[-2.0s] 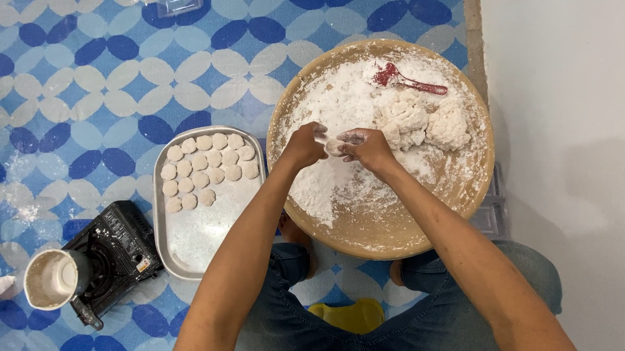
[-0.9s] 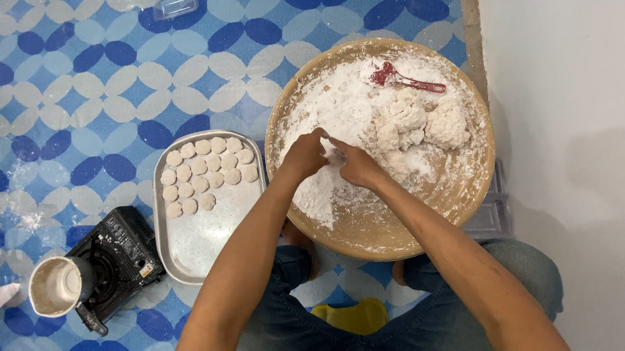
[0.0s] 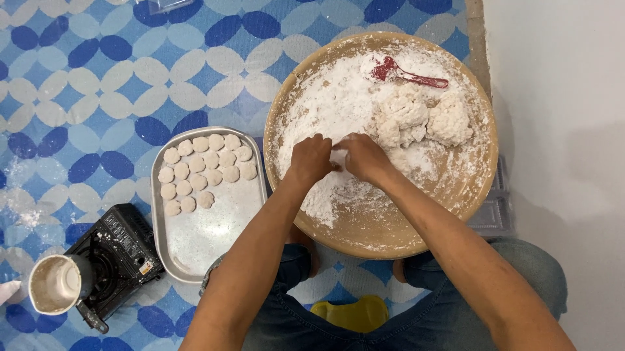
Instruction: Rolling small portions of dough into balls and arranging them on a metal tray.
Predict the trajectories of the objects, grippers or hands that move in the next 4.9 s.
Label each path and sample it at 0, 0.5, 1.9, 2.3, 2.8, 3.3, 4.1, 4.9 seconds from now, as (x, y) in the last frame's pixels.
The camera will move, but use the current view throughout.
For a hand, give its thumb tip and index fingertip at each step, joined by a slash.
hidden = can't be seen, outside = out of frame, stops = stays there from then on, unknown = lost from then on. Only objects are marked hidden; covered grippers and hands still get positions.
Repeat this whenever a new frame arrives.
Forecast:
small piece of white dough: (338, 156) (337, 153) hidden hidden hidden hidden (342, 141) (365, 113)
left hand: (334, 168)/(324, 148) (329, 160)/(330, 147) (317, 154)/(329, 140) (310, 164)/(318, 148) (317, 164)/(314, 154) (317, 162)/(319, 155) (341, 148)/(329, 119) (365, 127)/(356, 106)
right hand: (350, 155)/(337, 150) (356, 164)/(341, 163) (360, 169)/(345, 150) (345, 177)/(329, 153) (344, 176)/(330, 153) (345, 173)/(331, 150) (346, 144)/(348, 128) (373, 116)/(379, 96)

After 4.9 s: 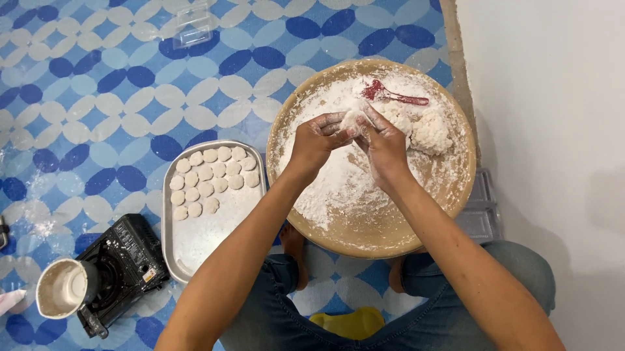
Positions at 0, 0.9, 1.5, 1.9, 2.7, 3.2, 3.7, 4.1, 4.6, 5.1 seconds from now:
small piece of white dough: (353, 121) (360, 113) (365, 116) (361, 122) (359, 114) (365, 110) (354, 112) (357, 111) (366, 111) (356, 119)
left hand: (352, 132)/(345, 116) (351, 115)/(351, 111) (357, 128)/(353, 117) (353, 123)/(353, 121) (347, 117)/(345, 111) (351, 114)/(351, 111) (347, 110)/(349, 109) (350, 113)/(350, 105) (360, 114)/(361, 108) (343, 105)/(355, 111)
right hand: (358, 122)/(364, 107) (367, 113)/(375, 93) (360, 111)/(368, 94) (369, 100)/(367, 99) (367, 110)/(372, 91) (374, 105)/(381, 89) (374, 106)/(375, 88) (362, 114)/(367, 92) (395, 83)/(379, 74) (365, 112)/(364, 93)

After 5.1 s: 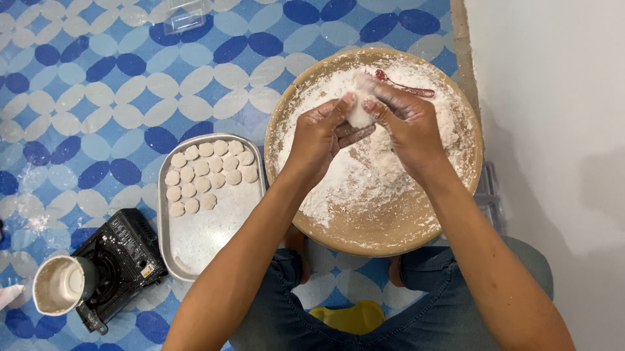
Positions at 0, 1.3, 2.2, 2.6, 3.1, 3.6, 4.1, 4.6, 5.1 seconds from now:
small piece of white dough: (359, 111) (366, 109) (374, 110) (374, 112) (348, 100) (354, 102) (359, 100) (364, 110) (356, 107)
left hand: (346, 96)/(358, 103) (352, 101)/(355, 97) (374, 111)/(361, 92) (366, 107)/(371, 101) (331, 91)/(337, 88) (335, 92)/(341, 88) (355, 105)/(354, 90) (358, 101)/(358, 94) (346, 103)/(345, 83)
right hand: (370, 105)/(368, 84) (375, 98)/(375, 81) (374, 97)/(385, 82) (408, 83)/(391, 67) (386, 100)/(402, 86) (381, 107)/(394, 83) (387, 83)/(380, 62) (375, 87)/(378, 73) (360, 114)/(373, 94)

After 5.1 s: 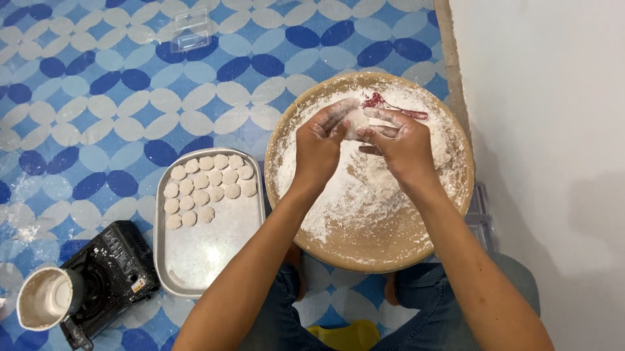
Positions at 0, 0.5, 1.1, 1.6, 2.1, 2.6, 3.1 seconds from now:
small piece of white dough: (355, 124) (367, 118) (366, 130) (361, 116) (365, 120) (358, 114) (349, 117)
left hand: (346, 120)/(346, 102) (356, 124)/(351, 106) (362, 129)/(357, 122) (353, 116)/(351, 111) (355, 114)/(354, 109) (350, 111)/(349, 105) (350, 117)/(339, 95)
right hand: (360, 131)/(372, 113) (380, 109)/(389, 100) (367, 120)/(372, 105) (386, 103)/(376, 89) (372, 118)/(377, 101) (371, 117)/(372, 102) (363, 110)/(364, 105)

